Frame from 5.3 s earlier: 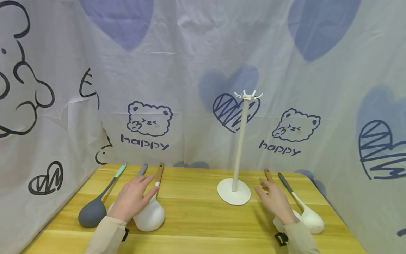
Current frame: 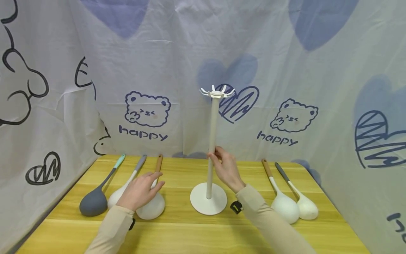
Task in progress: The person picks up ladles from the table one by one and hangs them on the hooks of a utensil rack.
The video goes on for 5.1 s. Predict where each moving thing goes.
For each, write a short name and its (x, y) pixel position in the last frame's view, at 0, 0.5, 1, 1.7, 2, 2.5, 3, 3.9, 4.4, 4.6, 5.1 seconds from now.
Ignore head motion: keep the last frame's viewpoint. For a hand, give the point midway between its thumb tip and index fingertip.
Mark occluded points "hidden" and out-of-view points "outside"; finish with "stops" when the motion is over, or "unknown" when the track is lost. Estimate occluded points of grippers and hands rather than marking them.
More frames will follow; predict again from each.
white ladle with wooden handle: (155, 185) (155, 185) (155, 185) (155, 185) (155, 185) (155, 185) (155, 185) (157, 185) (159, 182) (162, 178) (165, 164)
left hand: (165, 175) (164, 175) (165, 177) (165, 177) (165, 175) (166, 177) (163, 181) (163, 185) (163, 186) (164, 184) (167, 173)
right hand: (207, 150) (207, 151) (206, 153) (207, 156) (207, 154) (212, 151) (214, 154) (211, 155) (207, 155) stops

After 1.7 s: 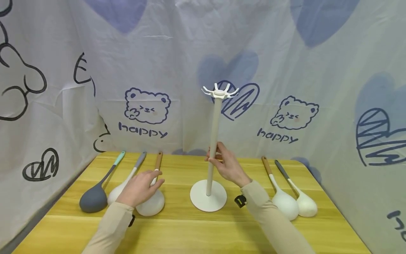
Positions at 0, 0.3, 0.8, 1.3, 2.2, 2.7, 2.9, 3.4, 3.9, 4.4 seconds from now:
white ladle with wooden handle: (154, 182) (154, 182) (154, 182) (154, 182) (156, 182) (158, 179) (161, 175) (165, 161) (166, 147) (170, 139)
left hand: (165, 174) (165, 172) (165, 174) (163, 179) (163, 183) (163, 184) (164, 181) (167, 170) (167, 152) (174, 147)
right hand: (207, 153) (207, 152) (212, 149) (214, 151) (211, 152) (207, 153) (206, 153) (206, 153) (208, 143) (220, 123)

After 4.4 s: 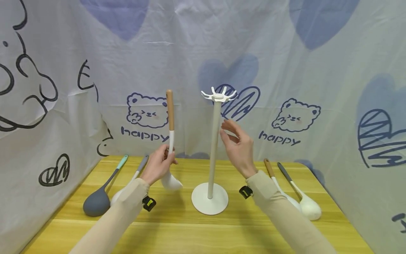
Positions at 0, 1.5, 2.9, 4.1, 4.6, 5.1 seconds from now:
white ladle with wooden handle: (171, 143) (192, 130) (199, 129) (209, 134) stops
left hand: (176, 151) (193, 136) (198, 137) (210, 141) (206, 141) (202, 146)
right hand: (220, 126) (226, 92) (224, 97) (224, 97) (224, 96) (226, 94)

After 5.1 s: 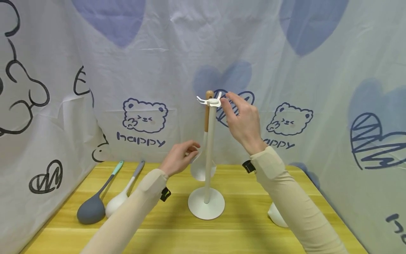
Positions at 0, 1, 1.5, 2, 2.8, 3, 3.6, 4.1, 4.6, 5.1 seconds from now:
left hand: (198, 149) (187, 166) (182, 167) (175, 168) (168, 169) (164, 168) (147, 171) (137, 178) (133, 184) (134, 186)
right hand: (220, 98) (229, 111) (230, 130) (234, 147) (235, 165) (235, 167) (235, 172) (233, 177) (234, 179) (232, 183)

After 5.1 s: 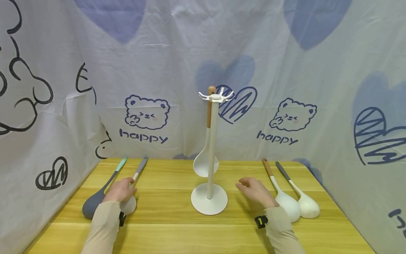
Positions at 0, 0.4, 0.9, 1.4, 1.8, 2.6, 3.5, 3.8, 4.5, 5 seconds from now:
white ladle with gray handle: (132, 182) (132, 183) (134, 181) (134, 173) (139, 166) (153, 152) (165, 144) (169, 138) (177, 135) (182, 135)
left hand: (138, 182) (136, 182) (134, 180) (135, 180) (140, 173) (154, 162) (167, 154) (172, 148) (181, 145) (185, 145)
right hand: (235, 179) (233, 179) (234, 172) (234, 168) (232, 165) (231, 160) (220, 133) (226, 113) (223, 99) (221, 98)

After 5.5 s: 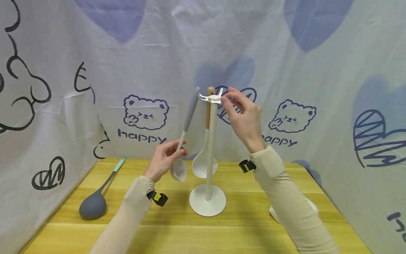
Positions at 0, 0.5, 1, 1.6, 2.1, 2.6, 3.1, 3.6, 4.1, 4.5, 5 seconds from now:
white ladle with gray handle: (183, 135) (185, 136) (188, 137) (188, 137) stops
left hand: (186, 146) (187, 147) (189, 147) (191, 147) (188, 150) (186, 152) (171, 159) (167, 162) (161, 162) (160, 163) (159, 165)
right hand: (220, 101) (219, 101) (220, 100) (220, 100) (222, 97) (229, 106) (229, 129) (228, 143) (231, 152) (235, 157) (235, 161)

